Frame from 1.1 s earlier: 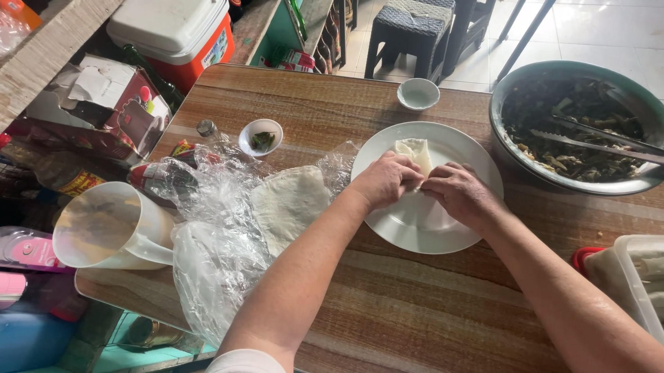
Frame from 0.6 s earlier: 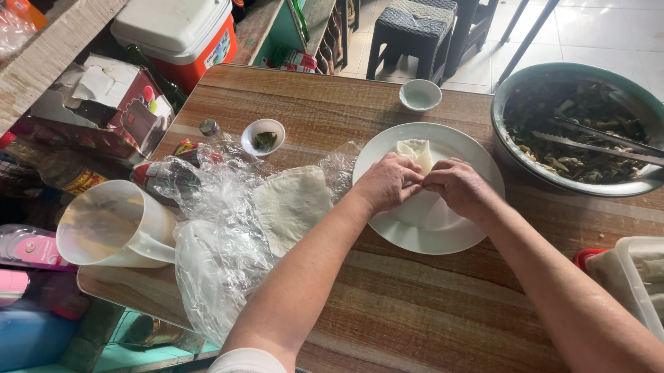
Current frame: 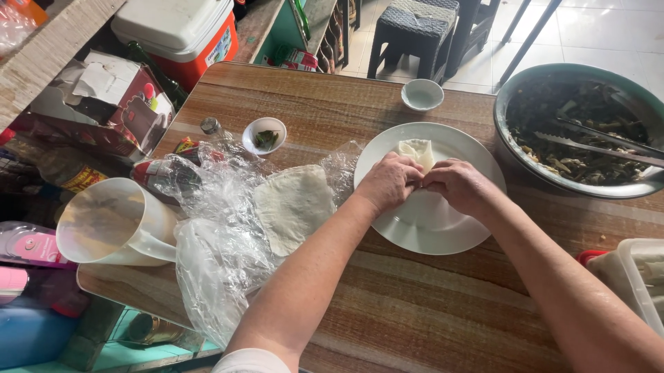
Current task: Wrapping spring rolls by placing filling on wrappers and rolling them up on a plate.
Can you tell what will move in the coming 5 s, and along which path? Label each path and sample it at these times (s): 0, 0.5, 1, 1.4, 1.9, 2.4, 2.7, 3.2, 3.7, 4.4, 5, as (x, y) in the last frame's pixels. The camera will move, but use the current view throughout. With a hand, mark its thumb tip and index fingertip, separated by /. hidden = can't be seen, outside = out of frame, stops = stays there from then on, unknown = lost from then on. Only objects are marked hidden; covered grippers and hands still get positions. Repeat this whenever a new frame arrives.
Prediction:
left hand: (420, 186)/(424, 179) (416, 184)/(420, 181) (420, 186)/(420, 183) (422, 186)/(424, 178) (422, 183)/(424, 173) (422, 182)/(422, 181) (424, 179)/(419, 182) (417, 177)/(425, 178) (420, 174)/(423, 178) (421, 171)/(422, 172) (425, 174)/(427, 171)
right hand: (424, 188)/(421, 185) (422, 193)/(418, 189) (423, 189)/(421, 184) (425, 182)/(420, 178) (428, 187)/(422, 182) (430, 181)/(429, 176) (430, 179)/(430, 172) (431, 178)/(431, 174) (430, 178)/(430, 171) (430, 159)/(428, 158) (442, 118)/(428, 110)

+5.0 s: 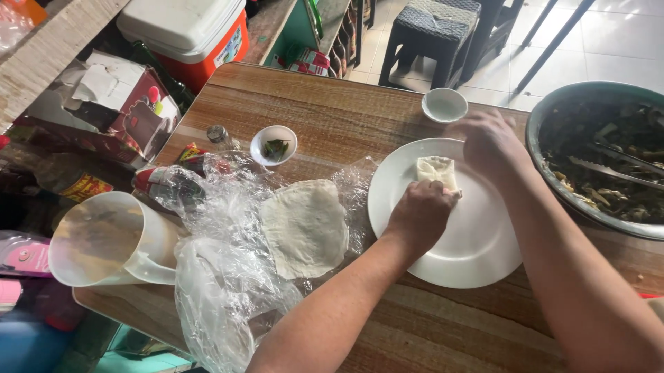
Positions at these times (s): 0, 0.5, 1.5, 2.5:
filled spring roll wrapper: (437, 177) (435, 178) (445, 193) (454, 222)
left hand: (447, 197)/(449, 194) (442, 199)/(444, 200) (457, 212)/(449, 215) (447, 244)/(448, 240)
right hand: (466, 136)/(450, 126) (450, 183)/(433, 163) (500, 198)/(491, 193) (470, 244)/(467, 245)

